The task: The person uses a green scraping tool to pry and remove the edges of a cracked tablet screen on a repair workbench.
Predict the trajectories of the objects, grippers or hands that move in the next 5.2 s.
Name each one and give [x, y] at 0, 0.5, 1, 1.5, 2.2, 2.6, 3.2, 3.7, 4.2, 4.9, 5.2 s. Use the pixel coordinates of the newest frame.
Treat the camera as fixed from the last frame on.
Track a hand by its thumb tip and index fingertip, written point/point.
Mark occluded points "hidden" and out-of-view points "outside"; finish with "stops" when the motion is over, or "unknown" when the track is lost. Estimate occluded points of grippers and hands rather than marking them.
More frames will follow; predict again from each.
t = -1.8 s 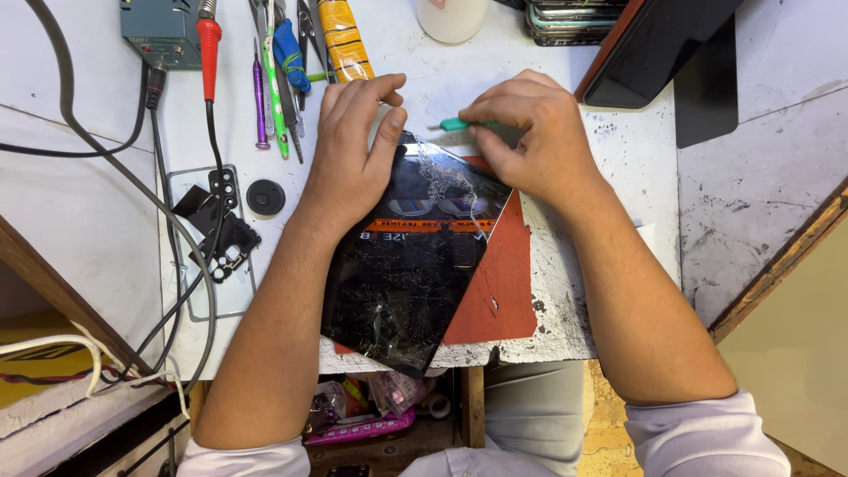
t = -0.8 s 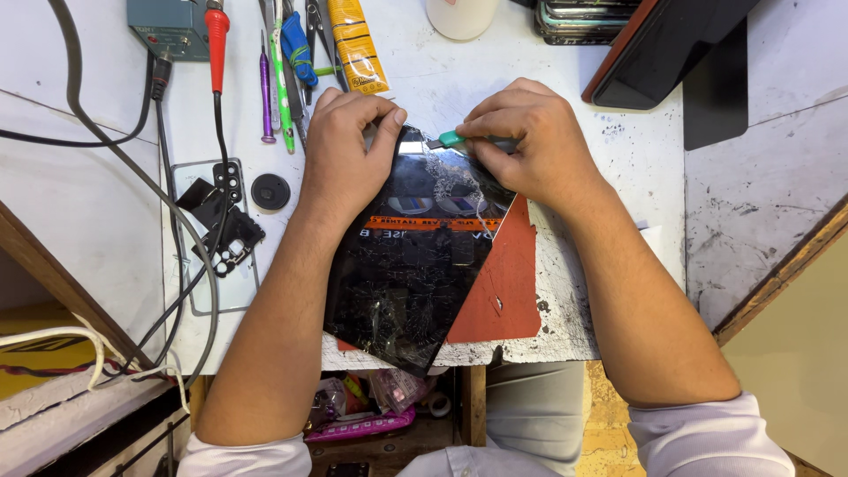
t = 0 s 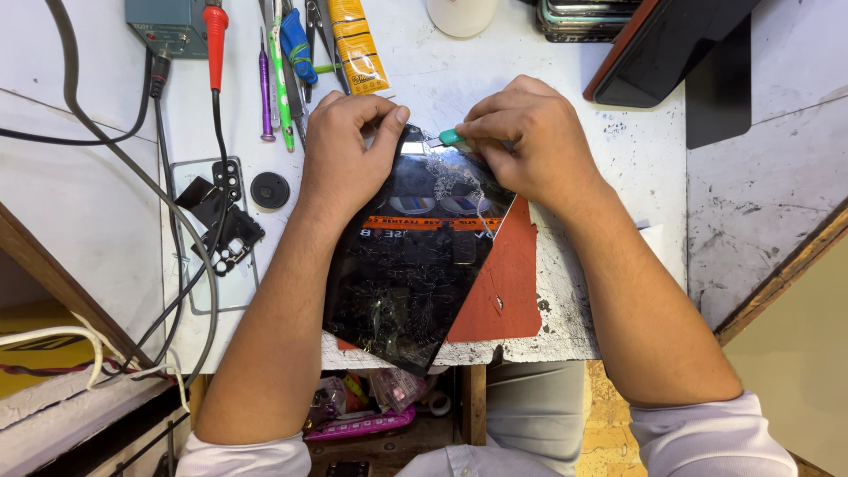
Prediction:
green scraping tool: [452, 136] [452, 136] [453, 135] [452, 133] [466, 99] [464, 101] [467, 95] [468, 95] [462, 129] [455, 136] [454, 136]
left hand: [406, 112]/[397, 118] [406, 111]/[395, 116] [407, 108]/[396, 114] [403, 106]/[394, 100] [429, 137]/[434, 121] [432, 143]/[439, 122] [427, 133]/[433, 109] [420, 127]/[426, 90] [397, 104]/[397, 100] [395, 104]/[393, 92] [397, 106]/[395, 90]
right hand: [479, 143]/[460, 130] [476, 140]/[460, 128] [473, 139]/[461, 127] [472, 140]/[459, 125] [481, 108]/[475, 94] [479, 109]/[474, 96] [483, 106]/[477, 92] [482, 104]/[478, 91] [483, 134]/[471, 120] [476, 143]/[463, 129] [476, 143]/[463, 130]

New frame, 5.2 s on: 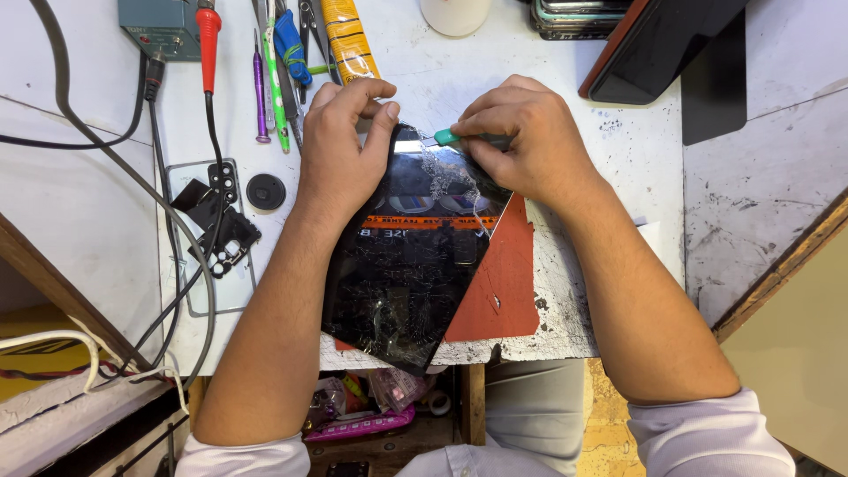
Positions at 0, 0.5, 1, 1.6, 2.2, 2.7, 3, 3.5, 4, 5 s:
left hand: [392, 108]/[390, 92] [394, 107]/[390, 93] [395, 109]/[391, 92] [394, 107]/[390, 93] [396, 106]/[394, 90] [384, 97]/[390, 82] [385, 95]/[381, 67] [385, 93]/[372, 58] [382, 93]/[369, 54] [420, 131]/[405, 113]
right hand: [471, 144]/[457, 131] [467, 144]/[456, 131] [467, 143]/[456, 127] [470, 143]/[457, 129] [469, 145]/[456, 132] [465, 144]/[456, 130] [464, 141]/[455, 128] [462, 142]/[455, 127] [463, 139]/[456, 126] [473, 128]/[457, 112]

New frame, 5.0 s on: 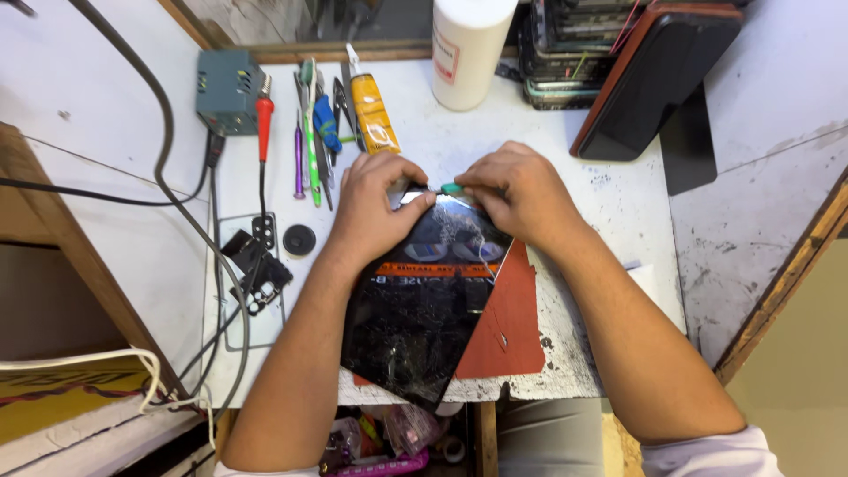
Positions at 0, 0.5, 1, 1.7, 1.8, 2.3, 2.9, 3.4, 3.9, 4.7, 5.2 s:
green scraping tool: [453, 189] [455, 185] [455, 181] [451, 181] [452, 183] [453, 185] [462, 185] [456, 185] [462, 177] [461, 179] [465, 171]
left hand: [430, 197]/[418, 183] [431, 195]/[422, 189] [429, 187]/[422, 185] [422, 185]/[416, 185] [422, 188]/[417, 185] [424, 191]/[419, 185] [432, 186]/[427, 185] [420, 187]/[418, 187] [424, 195]/[421, 190] [428, 195]/[419, 193] [424, 180]/[415, 179]
right hand: [474, 194]/[460, 181] [477, 193]/[461, 180] [474, 186]/[462, 174] [468, 191]/[460, 177] [469, 191]/[462, 178] [468, 194]/[460, 178] [479, 190]/[471, 177] [472, 191]/[464, 179] [476, 184]/[470, 173] [475, 185]/[469, 174] [480, 178]/[474, 166]

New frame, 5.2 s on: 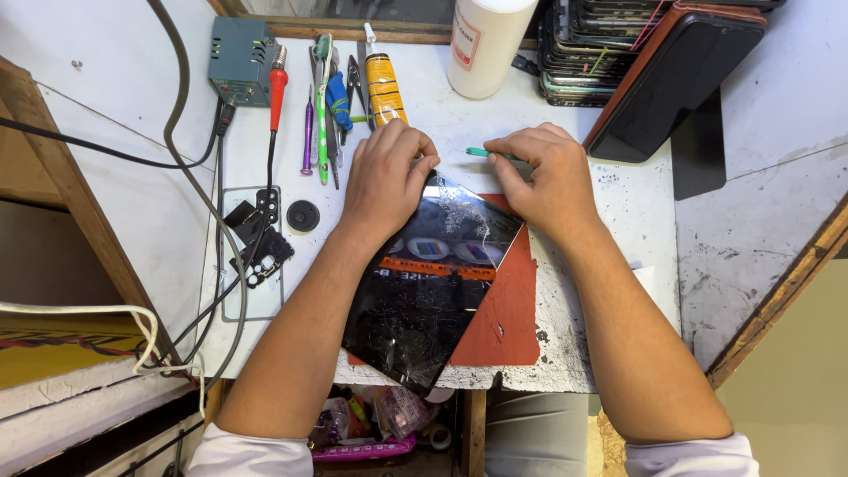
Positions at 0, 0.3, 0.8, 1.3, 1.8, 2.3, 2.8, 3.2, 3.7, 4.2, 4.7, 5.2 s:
green scraping tool: [480, 152] [483, 152] [482, 151] [480, 152] [470, 180] [466, 177] [468, 177] [469, 188] stops
left hand: [436, 159]/[427, 157] [430, 153]/[436, 146] [429, 156]/[443, 128] [422, 149]/[434, 120] [423, 146]/[426, 118] [427, 148]/[428, 120] [427, 148]/[428, 122] [424, 146]/[420, 119] [421, 147]/[413, 124] stops
right hand: [495, 160]/[489, 148] [498, 159]/[492, 147] [495, 159]/[490, 147] [495, 160]/[489, 148] [484, 187]/[478, 173] [482, 186]/[474, 172] [482, 185]/[478, 174] [483, 195]/[477, 183] [482, 192]/[477, 182] [483, 192]/[477, 182] [484, 190]/[473, 181] [482, 190]/[471, 178]

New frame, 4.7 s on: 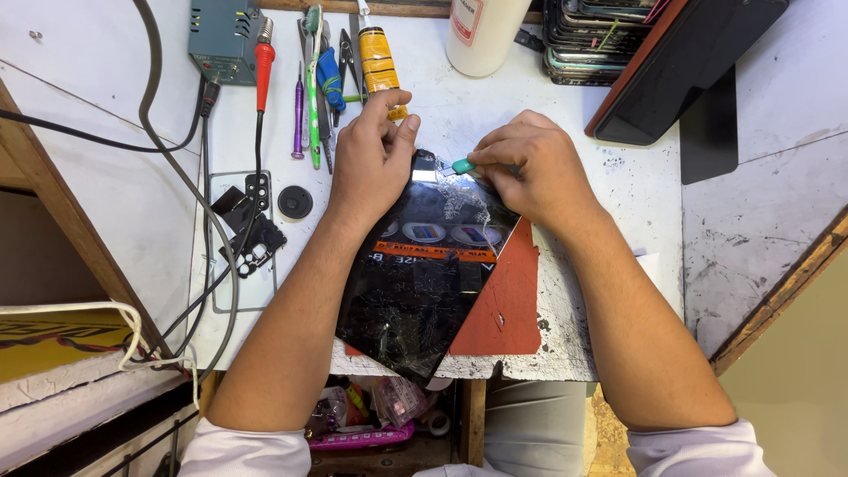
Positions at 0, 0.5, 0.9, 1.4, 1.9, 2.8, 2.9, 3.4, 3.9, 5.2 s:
green scraping tool: [464, 166] [463, 165] [462, 165] [461, 165] [462, 167] [461, 164] [461, 164] [462, 160] [473, 143] [476, 136]
left hand: [416, 120]/[407, 101] [416, 118]/[407, 99] [415, 118]/[408, 100] [415, 119]/[407, 97] [414, 121]/[406, 100] [414, 119]/[402, 88] [414, 118]/[402, 88] [414, 118]/[402, 93] [430, 138]/[432, 132] [429, 137]/[430, 130]
right hand: [483, 171]/[471, 161] [480, 171]/[469, 158] [479, 170]/[470, 160] [480, 170]/[469, 160] [479, 172]/[471, 160] [478, 169]/[467, 158] [476, 169]/[467, 158] [489, 167]/[469, 153] [488, 147]/[482, 137] [492, 141]/[486, 133]

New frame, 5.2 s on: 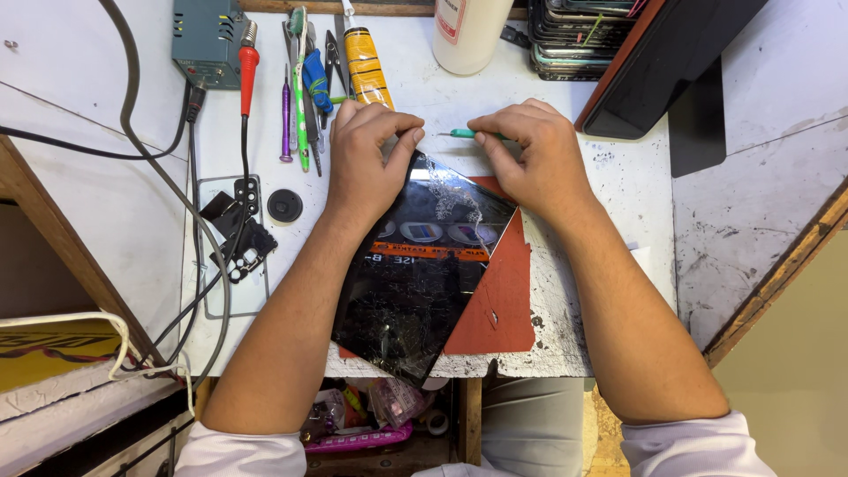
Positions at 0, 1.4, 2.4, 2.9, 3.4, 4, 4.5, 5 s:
green scraping tool: [464, 133] [452, 168] [453, 167] [450, 164] stops
right hand: [480, 138]/[474, 130] [468, 174]/[459, 161] [472, 172]/[463, 161] [466, 172]/[459, 159] [469, 166]/[464, 156] stops

